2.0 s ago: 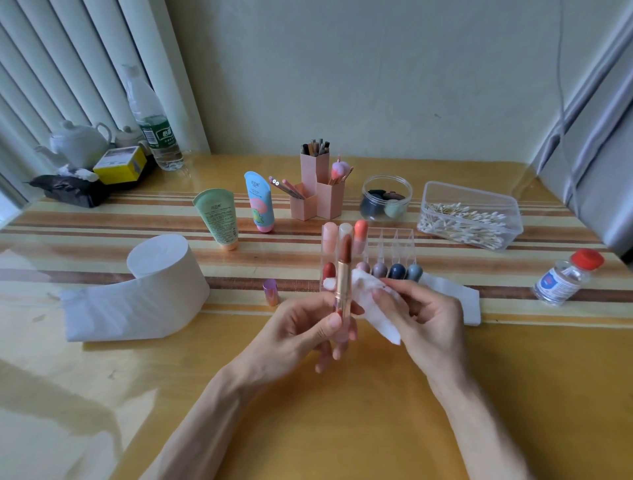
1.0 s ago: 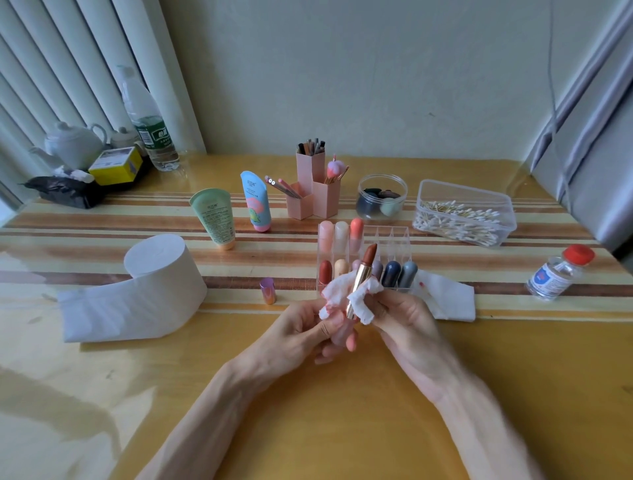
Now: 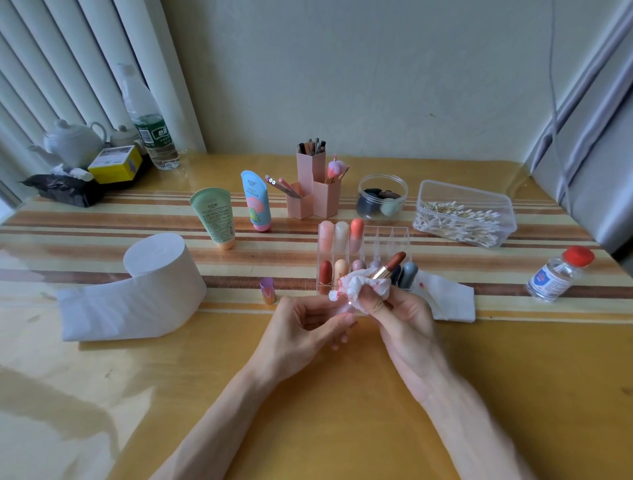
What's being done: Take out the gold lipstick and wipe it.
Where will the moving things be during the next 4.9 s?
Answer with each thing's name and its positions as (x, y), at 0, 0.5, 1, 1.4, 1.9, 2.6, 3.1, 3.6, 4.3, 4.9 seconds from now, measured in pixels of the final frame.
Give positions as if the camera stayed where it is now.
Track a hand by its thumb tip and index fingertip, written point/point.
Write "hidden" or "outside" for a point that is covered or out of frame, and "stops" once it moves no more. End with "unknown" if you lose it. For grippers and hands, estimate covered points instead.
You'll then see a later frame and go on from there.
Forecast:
left hand: (351, 317)/(354, 322) (347, 310)/(353, 301) (348, 307)/(353, 320) (346, 307)/(351, 332) (344, 309)/(356, 341) (343, 309)/(360, 327) (341, 307)/(357, 331) (349, 312)/(362, 335) (348, 319)/(350, 320) (354, 324)/(343, 322)
right hand: (362, 293)/(348, 287) (373, 283)/(358, 274) (369, 288)/(355, 282) (368, 293)/(355, 287) (364, 297)/(349, 293) (363, 295)/(349, 290) (367, 294)/(352, 293) (366, 293)/(350, 296) (357, 298)/(350, 289) (366, 293)/(353, 284)

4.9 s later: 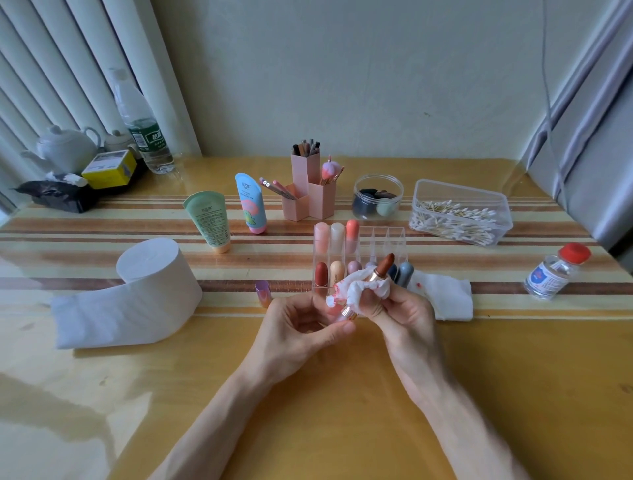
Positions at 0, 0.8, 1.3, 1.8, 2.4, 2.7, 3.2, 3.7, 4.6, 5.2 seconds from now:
gold lipstick: (363, 291) (353, 293) (305, 268) (288, 256) (296, 262) stops
shiny purple lipstick cap: (263, 293) (263, 293) (263, 293) (263, 293) (263, 292) (263, 292) (263, 292) (289, 299) (303, 308) (305, 307)
crumpled lipstick-stained tissue: (356, 289) (348, 288) (375, 280) (370, 283) (366, 284) (366, 283) (343, 303) (334, 315) (339, 307) (322, 331)
left hand: (350, 327)/(339, 324) (347, 328)/(340, 323) (316, 297)/(311, 288) (297, 274)/(291, 266) (307, 282)/(295, 275) (305, 285)/(296, 277) (282, 301)/(274, 281) (303, 311)/(293, 295) (313, 308)/(309, 312) (303, 308)/(311, 300)
right hand: (361, 295)/(348, 286) (356, 296)/(345, 285) (385, 283)/(375, 275) (378, 285)/(368, 275) (375, 287)/(364, 275) (374, 287)/(364, 275) (352, 300)/(358, 275) (347, 305)/(351, 296) (331, 316)/(324, 304) (333, 318)/(317, 315)

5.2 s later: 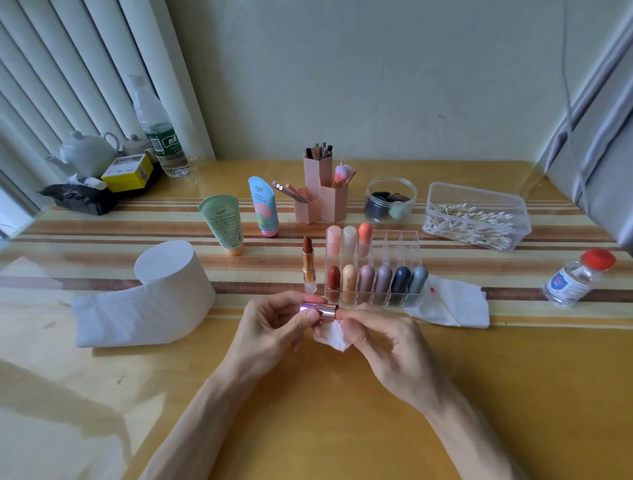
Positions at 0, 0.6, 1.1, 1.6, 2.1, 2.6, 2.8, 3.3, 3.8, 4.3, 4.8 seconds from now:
shiny purple lipstick cap: (318, 311) (325, 310) (331, 310) (330, 307) (333, 306) (332, 309) (335, 314) (337, 314) (331, 312) (320, 300) (320, 307)
crumpled lipstick-stained tissue: (335, 336) (338, 330) (343, 325) (341, 325) (345, 320) (343, 325) (342, 327) (344, 326) (338, 331) (352, 342) (350, 335)
red-tipped cotton swab: (445, 307) (445, 307) (445, 307) (445, 307) (445, 307) (445, 307) (445, 307) (445, 307) (445, 307) (445, 307) (421, 306)
left hand: (316, 312)/(323, 303) (329, 314)/(329, 305) (327, 316)/(335, 305) (329, 316)/(333, 296) (329, 316)/(322, 303) (333, 315)/(320, 307) (325, 304)/(333, 313) (326, 307)/(330, 318) (328, 321)/(322, 317) (321, 307)/(317, 288) (325, 312)/(322, 297)
right hand: (346, 322)/(329, 319) (342, 324)/(341, 317) (349, 320)/(345, 317) (343, 319)/(342, 316) (347, 318)/(347, 311) (348, 317)/(347, 312) (344, 319)/(342, 319) (349, 317)/(345, 318) (347, 317)/(343, 309) (357, 317)/(348, 317) (403, 310)/(420, 331)

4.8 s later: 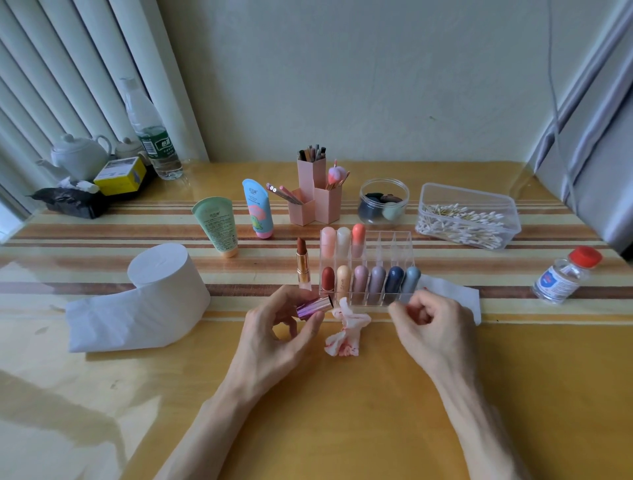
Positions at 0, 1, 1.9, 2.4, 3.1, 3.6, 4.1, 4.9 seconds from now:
shiny purple lipstick cap: (315, 308) (319, 306) (316, 312) (311, 308) (312, 309) (312, 310) (261, 292) hidden
red-tipped cotton swab: (414, 306) (369, 306) (351, 311) (347, 315) (347, 315) (349, 316) (366, 308) (364, 311)
left hand: (320, 313)/(316, 298) (320, 314)/(321, 303) (314, 313)/(319, 306) (311, 311)/(314, 303) (311, 313)/(314, 304) (312, 315)/(314, 309) (271, 298)/(265, 294) (314, 288)/(301, 271)
right hand: (397, 309)/(414, 330) (365, 310)/(365, 302) (357, 310)/(357, 309) (352, 316)/(351, 315) (352, 315)/(350, 314) (349, 316)/(349, 316) (360, 308)/(358, 312) (359, 309)/(358, 311)

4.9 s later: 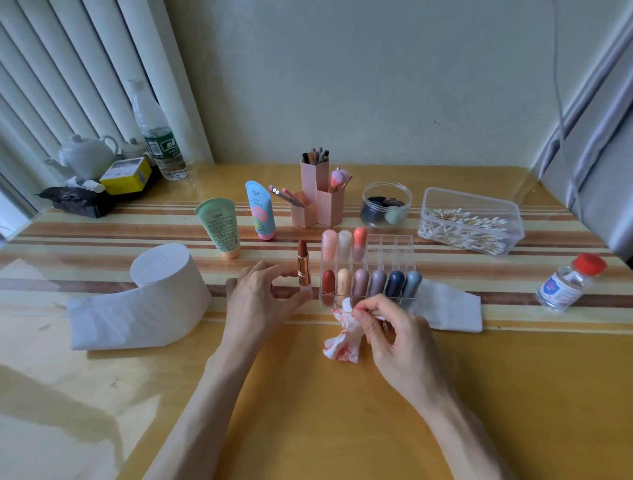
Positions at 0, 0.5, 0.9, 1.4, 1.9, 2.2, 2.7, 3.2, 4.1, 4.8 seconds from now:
gold lipstick: (304, 268) (287, 256) (328, 279) (335, 289) stops
red-tipped cotton swab: (364, 315) (374, 307) (372, 303) (353, 309) stops
left hand: (315, 290)/(302, 274) (307, 277)/(299, 276) (335, 316)/(334, 311) (338, 325)/(336, 311) (338, 321)/(342, 316) (335, 316)/(345, 318) (334, 320)/(339, 304) (331, 315)/(341, 316) (336, 322)/(333, 302) (333, 308)/(343, 318)
right hand: (359, 312)/(358, 315) (366, 306)/(362, 308) (369, 304)/(362, 306) (354, 316)/(348, 307) (352, 318)/(347, 306) (355, 317)/(347, 300) stops

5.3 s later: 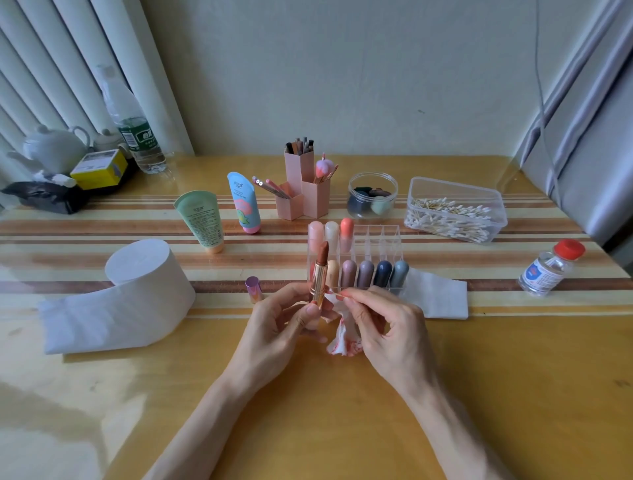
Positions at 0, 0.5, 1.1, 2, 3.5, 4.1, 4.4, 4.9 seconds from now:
gold lipstick: (319, 281) (318, 282) (317, 287) (317, 285) (322, 289) (319, 288) (326, 296) (318, 286)
red-tipped cotton swab: (347, 299) (344, 300) (344, 302) (343, 302) (337, 307) (345, 300) (438, 268) hidden
left hand: (315, 305)/(324, 292) (313, 302)/(323, 289) (319, 309)/(328, 304) (316, 305)/(325, 307) (327, 314)/(325, 307) (319, 309)/(334, 307) (334, 314)/(342, 307) (325, 308)/(330, 295)
right hand: (353, 299)/(344, 286) (348, 302)/(340, 294) (347, 303)/(340, 298) (346, 301)/(339, 298) (339, 303)/(332, 302) (353, 299)/(346, 298) (443, 275)/(445, 262) (415, 278)/(407, 275)

